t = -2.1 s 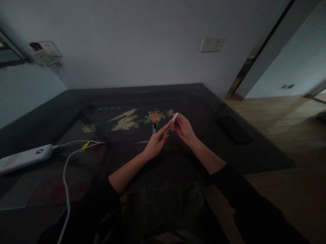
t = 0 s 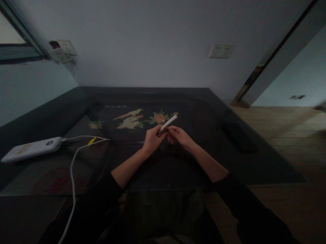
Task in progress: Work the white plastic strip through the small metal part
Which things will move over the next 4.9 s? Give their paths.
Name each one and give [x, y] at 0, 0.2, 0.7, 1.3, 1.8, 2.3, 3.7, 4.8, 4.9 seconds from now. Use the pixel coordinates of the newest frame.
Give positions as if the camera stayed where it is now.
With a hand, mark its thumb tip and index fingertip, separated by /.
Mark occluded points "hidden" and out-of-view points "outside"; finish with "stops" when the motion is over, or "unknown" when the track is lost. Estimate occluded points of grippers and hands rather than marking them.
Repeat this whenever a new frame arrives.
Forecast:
white plastic strip: [168, 123] [164, 120] [163, 119] [164, 121] [165, 124] [164, 117] [173, 121] stops
small metal part: [167, 129] [167, 128] [167, 127] [167, 128] [168, 130] [176, 121] [182, 117] stops
left hand: [167, 132]/[167, 131] [168, 131]/[167, 128] [167, 130]/[166, 125] [168, 131]/[166, 128] [169, 132]/[168, 129] [166, 129]/[164, 116] [172, 134]/[170, 121] stops
right hand: [167, 129]/[165, 133] [169, 127]/[167, 131] [170, 127]/[171, 130] [170, 126]/[171, 128] [171, 127]/[165, 133] [178, 120]/[172, 123] [183, 117]/[180, 122] [181, 117]/[177, 120] [181, 117]/[177, 119]

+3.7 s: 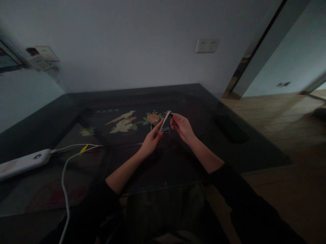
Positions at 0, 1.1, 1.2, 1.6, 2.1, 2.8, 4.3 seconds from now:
right hand: [173, 115]/[171, 120] [172, 115]/[168, 118] [171, 115]/[168, 118] [172, 116]/[167, 115] stops

